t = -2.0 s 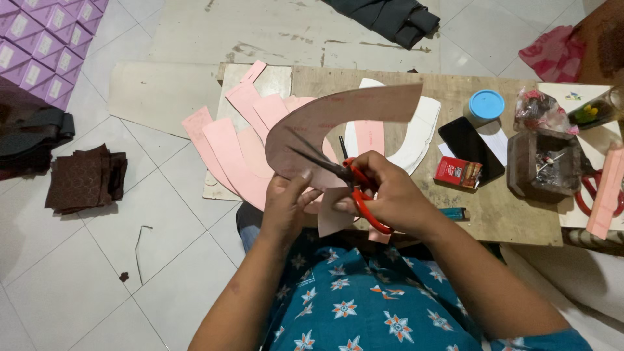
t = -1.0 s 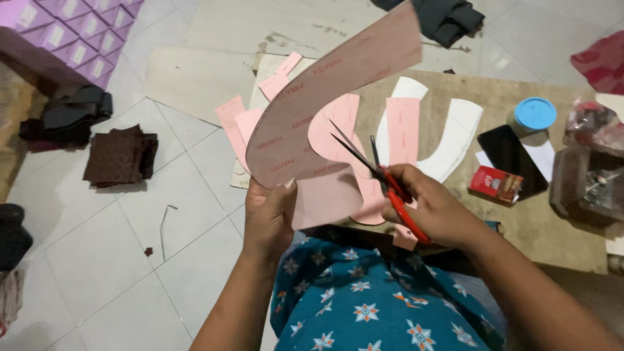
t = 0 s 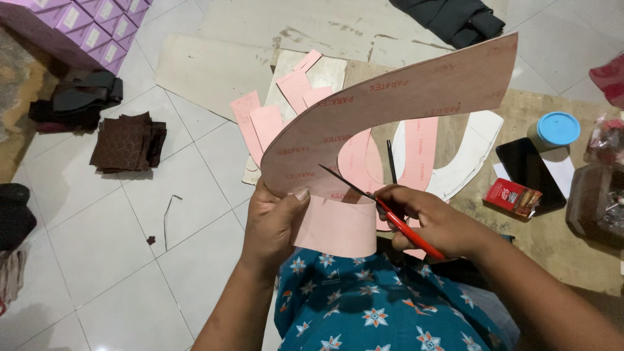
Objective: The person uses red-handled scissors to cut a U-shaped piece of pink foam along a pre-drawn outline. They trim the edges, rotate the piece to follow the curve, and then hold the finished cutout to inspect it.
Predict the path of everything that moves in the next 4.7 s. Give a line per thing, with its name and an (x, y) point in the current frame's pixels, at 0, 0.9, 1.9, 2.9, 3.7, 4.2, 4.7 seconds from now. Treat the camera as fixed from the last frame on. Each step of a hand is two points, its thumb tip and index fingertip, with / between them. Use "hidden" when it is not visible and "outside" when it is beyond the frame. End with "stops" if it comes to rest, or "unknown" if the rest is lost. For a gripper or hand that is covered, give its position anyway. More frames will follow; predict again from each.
red-handled scissors: (376, 200) (387, 202) (390, 206) (388, 202) (388, 200) stops
U-shaped pink foam piece: (304, 161) (307, 164) (310, 164) (316, 167) (322, 168) stops
left hand: (303, 192)/(306, 168) (308, 196)/(315, 177) (316, 201)/(315, 175) (324, 200)/(322, 176) (334, 204)/(336, 182) (335, 205)/(333, 180) (335, 205)/(327, 175)
right hand: (398, 244)/(375, 200) (393, 228)/(378, 205) (394, 237)/(378, 211) (390, 237)/(377, 213) (389, 219)/(375, 210) (388, 230)/(377, 207) (386, 229)/(376, 209)

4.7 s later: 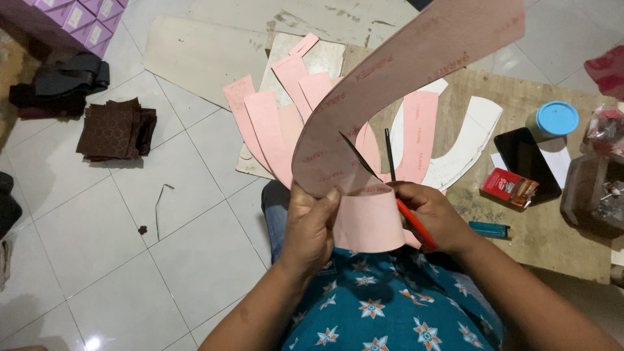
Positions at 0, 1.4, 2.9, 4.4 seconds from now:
red-handled scissors: (386, 186) (402, 184) (397, 187) (399, 190)
U-shaped pink foam piece: (325, 156) (343, 158) (346, 167) (347, 166)
left hand: (335, 194)/(326, 164) (345, 188)/(348, 174) (347, 188)/(329, 173) (351, 193)/(334, 175)
right hand: (384, 218)/(374, 198) (399, 209)/(388, 198) (397, 239)/(388, 199) (395, 213)/(384, 195)

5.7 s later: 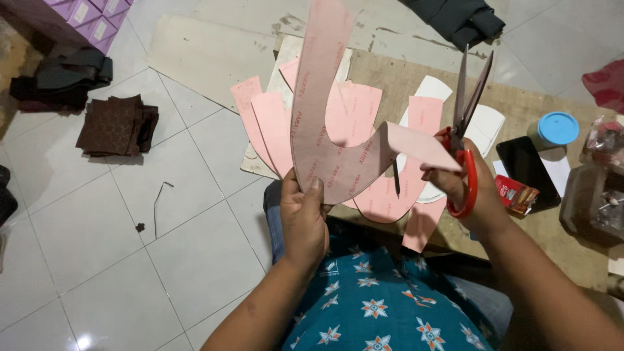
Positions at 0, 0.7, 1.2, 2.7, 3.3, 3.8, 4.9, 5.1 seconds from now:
red-handled scissors: (457, 137) (502, 105) (436, 99) (543, 103) (523, 115) (460, 136) (460, 134) (493, 121)
U-shaped pink foam piece: (331, 171) (344, 182) (324, 145) (349, 45) (402, 170) (378, 180) (382, 107) (407, 77)
left hand: (315, 179)/(313, 160) (316, 179)/(316, 165) (317, 115)/(313, 105) (334, 97)/(336, 82) (368, 151)/(377, 139) (353, 163)/(353, 149) (352, 90)/(355, 75) (360, 120)/(358, 97)
right hand: (435, 173)/(436, 147) (473, 116)/(464, 111) (440, 139)/(453, 105) (487, 117)/(534, 105) (475, 144)/(472, 127) (424, 156)/(447, 143) (426, 162)/(445, 137) (444, 146)/(472, 133)

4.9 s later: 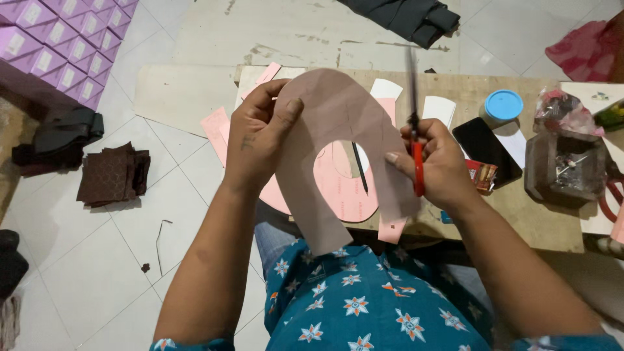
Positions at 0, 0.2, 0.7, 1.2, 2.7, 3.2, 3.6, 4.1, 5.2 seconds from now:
red-handled scissors: (414, 127) (442, 109) (429, 114) (425, 117) (376, 169) (375, 178) (373, 185) (375, 191) (378, 198)
U-shaped pink foam piece: (333, 115) (353, 84) (352, 83) (347, 88) (326, 168) (324, 186) (327, 196) (331, 201) (335, 207)
left hand: (297, 106)/(300, 91) (314, 131)/(311, 110) (305, 135)/(304, 119) (303, 138)/(301, 122) (309, 157)/(309, 137) (312, 178)/(316, 163) (314, 185)/(315, 168) (316, 190)/(317, 174) (323, 199)/(325, 178)
right hand: (389, 157)/(403, 132) (403, 140)/(427, 124) (396, 142)/(415, 126) (391, 145)/(411, 128) (375, 207)/(390, 160) (382, 213)/(390, 168) (381, 219)/(388, 181) (387, 223)/(393, 189) (385, 241)/(394, 192)

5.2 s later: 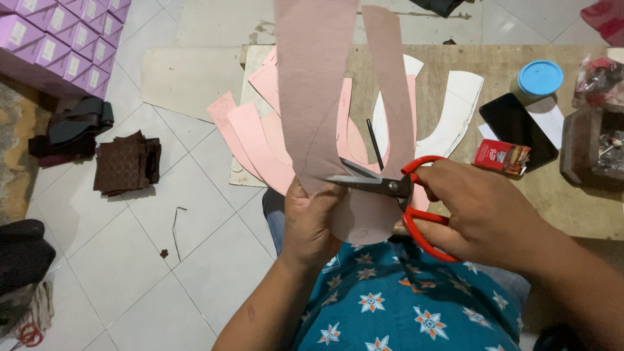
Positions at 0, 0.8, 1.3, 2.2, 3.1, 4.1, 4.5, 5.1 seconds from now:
red-handled scissors: (398, 187) (424, 148) (404, 154) (395, 161) (410, 161) (390, 181) stops
U-shaped pink foam piece: (351, 197) (326, 178) (344, 172) (344, 171) (346, 168) (346, 175) stops
left hand: (339, 190)/(341, 166) (295, 157)/(287, 127) (331, 156)/(330, 139) (322, 143)/(307, 136) (324, 153)/(314, 147) (329, 177)/(320, 158) stops
right hand: (405, 233)/(415, 181) (445, 160)/(426, 191) (397, 206)/(387, 165) (378, 213)/(389, 168) (415, 178)/(396, 171) (387, 207)/(370, 187) (388, 209)/(373, 184) (394, 210)/(378, 183)

